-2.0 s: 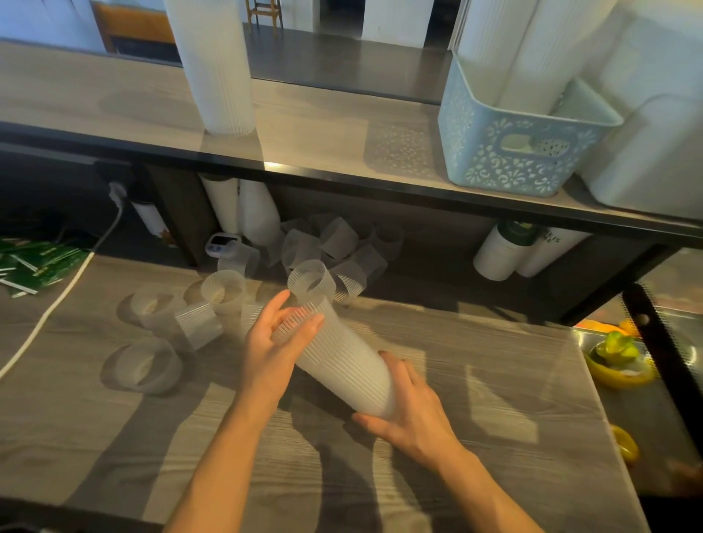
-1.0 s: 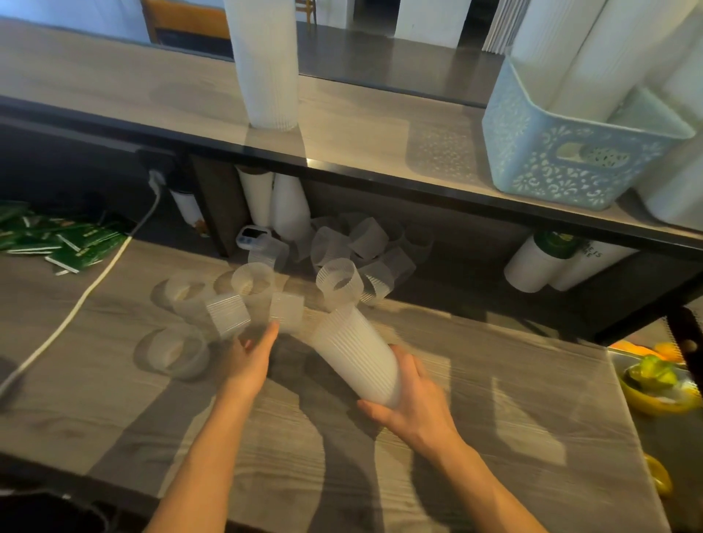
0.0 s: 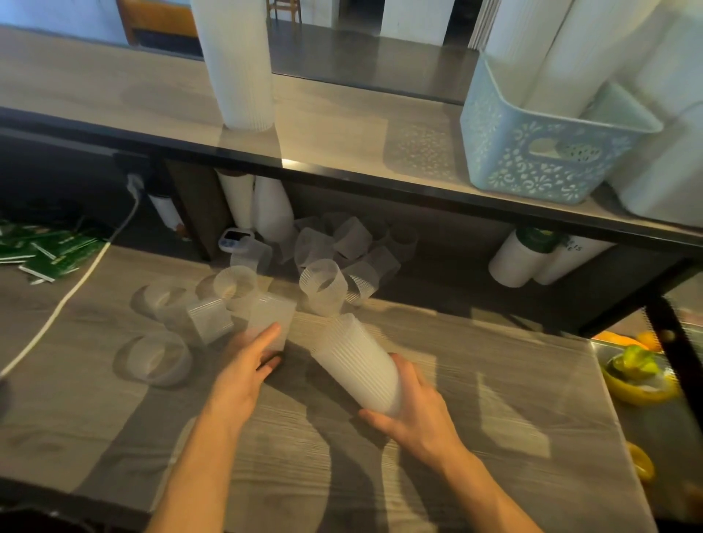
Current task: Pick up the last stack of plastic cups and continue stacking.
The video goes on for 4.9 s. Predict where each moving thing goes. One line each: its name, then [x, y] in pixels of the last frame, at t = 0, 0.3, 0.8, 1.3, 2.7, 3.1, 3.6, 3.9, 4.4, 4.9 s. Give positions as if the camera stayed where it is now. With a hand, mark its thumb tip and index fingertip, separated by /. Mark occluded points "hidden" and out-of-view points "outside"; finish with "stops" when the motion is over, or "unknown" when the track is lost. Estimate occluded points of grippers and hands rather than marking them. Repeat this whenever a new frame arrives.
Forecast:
tall stack of ribbed plastic cups: [359, 365] [358, 366] [359, 364] [335, 360] [343, 363] [365, 362] [382, 356] [392, 352] [397, 345] [390, 348]
clear ribbed plastic cup: [270, 320] [310, 325] [328, 337] hidden hidden hidden hidden hidden hidden hidden
clear ribbed plastic cup: [159, 359] [159, 359] [159, 359] [159, 359] [289, 314] [332, 326] hidden hidden hidden hidden
clear ribbed plastic cup: [323, 285] [323, 285] [323, 285] [323, 285] [323, 285] [323, 285] [323, 285] [323, 285] [318, 277] [351, 293]
left hand: [282, 329]/[275, 322] [321, 340]/[300, 314] [332, 339]/[325, 323] [286, 337]/[276, 314] [285, 313]/[274, 291] [337, 327]/[325, 305] [346, 309]/[334, 298] [335, 288]/[284, 277] [326, 279]/[298, 275] [347, 294]/[346, 285]
right hand: [360, 413]/[386, 353] [359, 413]/[384, 349] [361, 417]/[387, 352] [339, 408]/[365, 344] [348, 414]/[375, 348] [365, 415]/[392, 350] [381, 410]/[411, 355] [391, 399]/[423, 353] [395, 392]/[425, 348] [396, 397]/[420, 345]

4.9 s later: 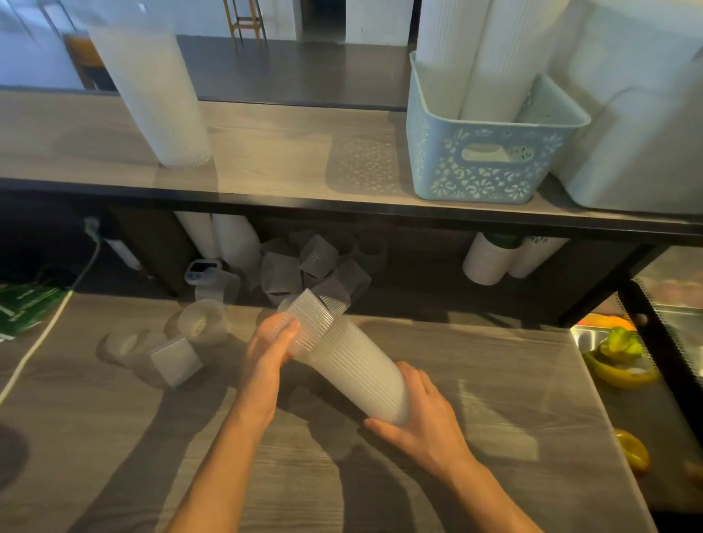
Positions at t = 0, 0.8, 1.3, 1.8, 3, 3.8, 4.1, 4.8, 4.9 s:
tall stack of ribbed plastic cups: [358, 370] [370, 383] [377, 380] [376, 365] [367, 367] [374, 368] [368, 374] [353, 387] [356, 383]
clear ribbed plastic cup: [306, 321] [328, 347] hidden hidden hidden hidden hidden hidden hidden
clear ribbed plastic cup: hidden [300, 320] [300, 320] [300, 320] [314, 315] [343, 330] hidden hidden hidden
left hand: [301, 324]/[303, 312] [338, 353]/[325, 333] [331, 347]/[326, 333] [315, 339]/[263, 313] [311, 320]/[298, 296] [346, 341]/[328, 306] [329, 356]/[315, 323] [311, 385]/[315, 374] [309, 378]/[315, 371]
right hand: [366, 423]/[390, 362] [377, 442]/[401, 371] [382, 439]/[407, 373] [380, 420]/[408, 366] [373, 424]/[403, 359] [376, 424]/[406, 361] [374, 430]/[401, 368] [362, 448]/[389, 384] [362, 444]/[391, 381]

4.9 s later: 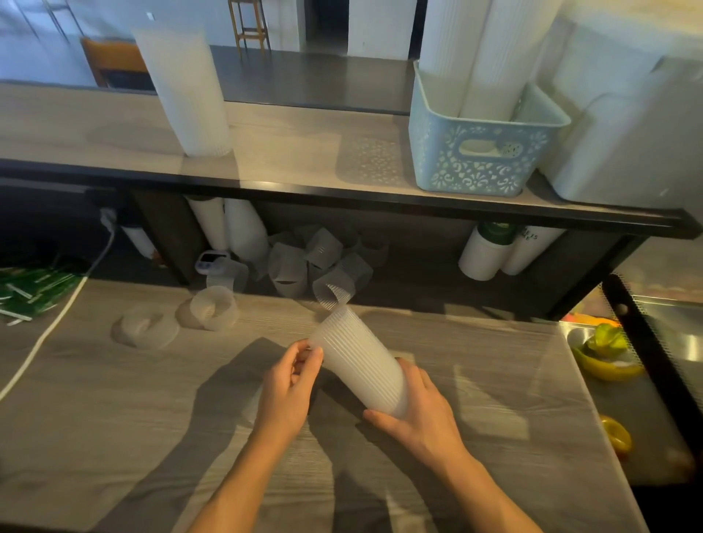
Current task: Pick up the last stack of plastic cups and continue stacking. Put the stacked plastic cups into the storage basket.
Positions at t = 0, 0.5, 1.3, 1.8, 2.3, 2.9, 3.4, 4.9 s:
tall stack of ribbed plastic cups: [359, 360] [376, 348] [398, 358] [393, 358] [380, 359] [378, 349] [380, 318] [498, 78]
clear ribbed plastic cup: [333, 288] [333, 288] [335, 289] [321, 302] [343, 311] [346, 301] [367, 277] hidden
left hand: [318, 351]/[322, 346] [317, 332]/[313, 319] [345, 301]/[311, 287] [310, 287]/[309, 292] [336, 298]/[331, 288] [344, 284]/[341, 282] [370, 260]/[362, 255] [483, 32]/[477, 8]
right hand: [366, 413]/[392, 360] [381, 399]/[411, 350] [398, 402]/[429, 361] [397, 407]/[425, 360] [395, 413]/[418, 353] [396, 409]/[420, 345] [387, 378]/[413, 317] [487, 80]/[545, 16]

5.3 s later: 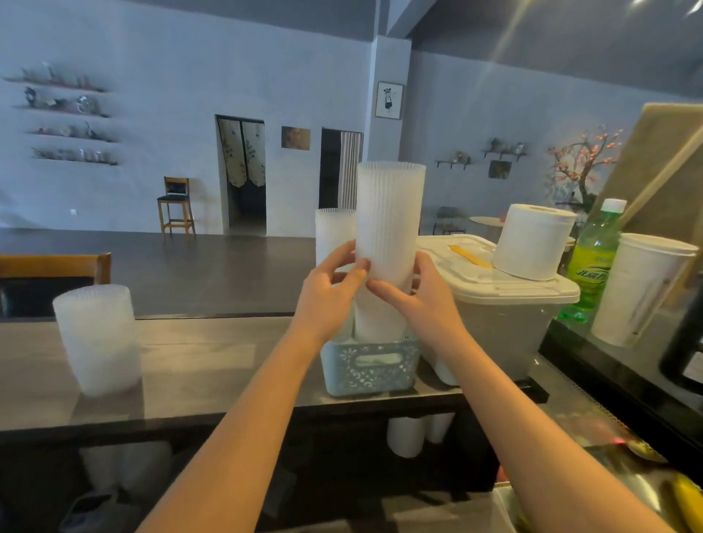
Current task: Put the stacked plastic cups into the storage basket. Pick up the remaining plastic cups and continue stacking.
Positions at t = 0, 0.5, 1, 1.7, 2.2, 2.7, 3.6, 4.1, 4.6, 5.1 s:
tall stack of ribbed plastic cups: [386, 253] [387, 281] [395, 299] [396, 299] [394, 293] stops
short stack of ribbed plastic cups: [99, 340] [99, 340] [99, 340] [99, 340] [99, 340] [99, 340] [104, 339] [133, 398] outside outside
left hand: [362, 258]/[357, 236] [370, 285]/[363, 263] [380, 310]/[371, 288] [375, 313]/[367, 290] [300, 356]/[297, 336] [124, 456]/[126, 434] [17, 460]/[7, 435] outside outside outside
right hand: [368, 277]/[396, 249] [369, 296]/[399, 268] [376, 319]/[401, 290] [386, 321]/[419, 296] [346, 378]/[367, 346] [161, 444]/[186, 398] [65, 363]/[133, 329] [82, 436]/[162, 379] outside/[175, 527] outside

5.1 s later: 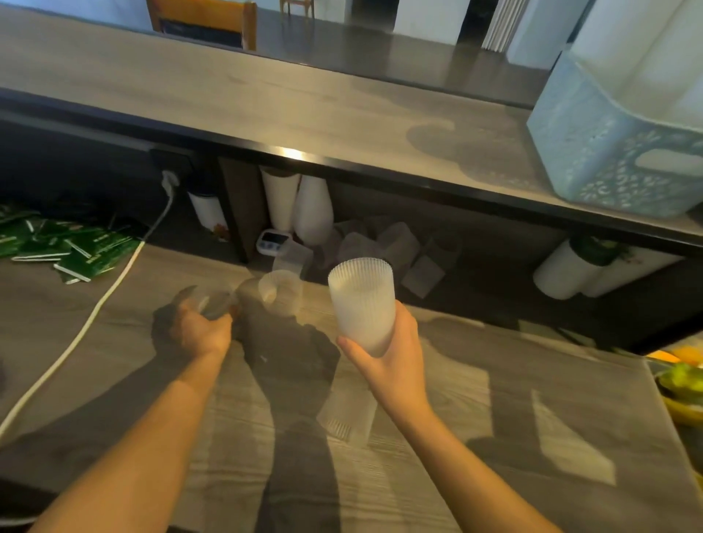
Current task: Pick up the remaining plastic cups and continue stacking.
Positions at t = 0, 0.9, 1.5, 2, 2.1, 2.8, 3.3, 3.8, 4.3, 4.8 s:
short stack of ribbed plastic cups: [364, 304] [419, 334] [420, 362] [404, 365] [400, 365] [414, 358] [438, 358] [424, 363] [398, 341] [398, 334]
clear ribbed plastic cup: [348, 412] [348, 412] [348, 412] [297, 360] [289, 359] [359, 305] [427, 327] [426, 340] hidden hidden
clear ribbed plastic cup: [208, 304] [344, 290] [396, 334] hidden hidden hidden hidden hidden hidden hidden
left hand: [229, 312]/[196, 304] [341, 277]/[333, 255] [419, 310]/[417, 280] [315, 360]/[276, 319] [304, 378]/[266, 328] [356, 300]/[326, 264] [416, 310]/[403, 264] [433, 329]/[412, 289] [303, 311]/[255, 274] [299, 287]/[259, 266]
right hand: [338, 339]/[381, 297] [404, 380]/[436, 313] [403, 402]/[427, 330] [396, 412]/[423, 345] [391, 413]/[418, 347] [403, 405]/[431, 342] [426, 399]/[446, 332] [412, 411]/[434, 343] [390, 384]/[415, 332] [383, 377]/[416, 338]

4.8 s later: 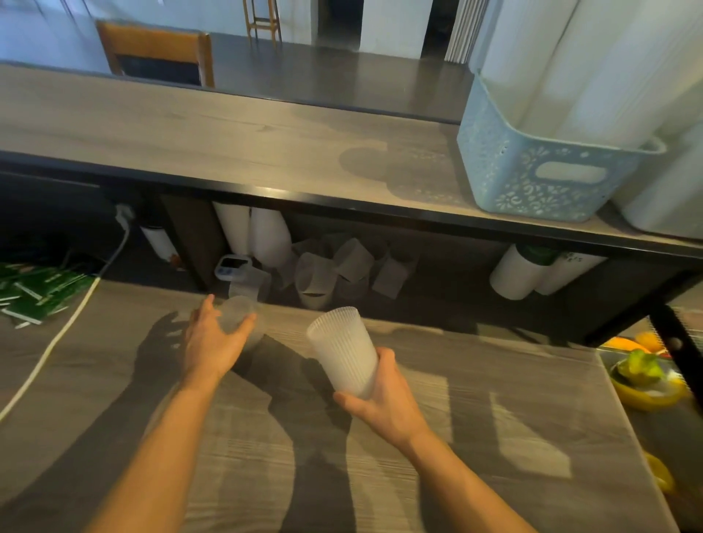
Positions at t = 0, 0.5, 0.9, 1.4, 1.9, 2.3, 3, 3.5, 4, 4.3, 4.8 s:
short stack of ribbed plastic cups: [344, 352] [358, 367] [369, 375] [347, 378] [334, 362] [329, 366] [342, 376] [357, 375] [369, 361] [376, 343] [378, 335]
clear ribbed plastic cup: [238, 320] [333, 319] [353, 337] [318, 342] hidden hidden hidden hidden hidden hidden hidden
clear ribbed plastic cup: [249, 286] [249, 286] [249, 286] [249, 286] [249, 286] [217, 327] [300, 346] [358, 379] hidden hidden hidden
clear ribbed plastic cup: [315, 275] [315, 275] [315, 275] [315, 275] [315, 275] [315, 275] [315, 275] [315, 275] [315, 275] [315, 269] [304, 264]
left hand: [251, 312]/[212, 295] [324, 307]/[316, 284] [351, 331]/[342, 302] [327, 332]/[319, 313] [249, 317]/[219, 309] [232, 302]/[211, 339] [320, 328]/[306, 295] [362, 347]/[338, 309] [331, 293]/[294, 276] [326, 279]/[304, 289] [316, 270]/[298, 267]
right hand: [333, 395]/[366, 353] [353, 414]/[380, 358] [364, 425]/[392, 362] [346, 424]/[371, 362] [326, 408]/[356, 352] [318, 413]/[351, 361] [338, 426]/[363, 356] [348, 427]/[376, 356] [361, 409]/[393, 351] [365, 386]/[399, 335] [368, 377]/[400, 329]

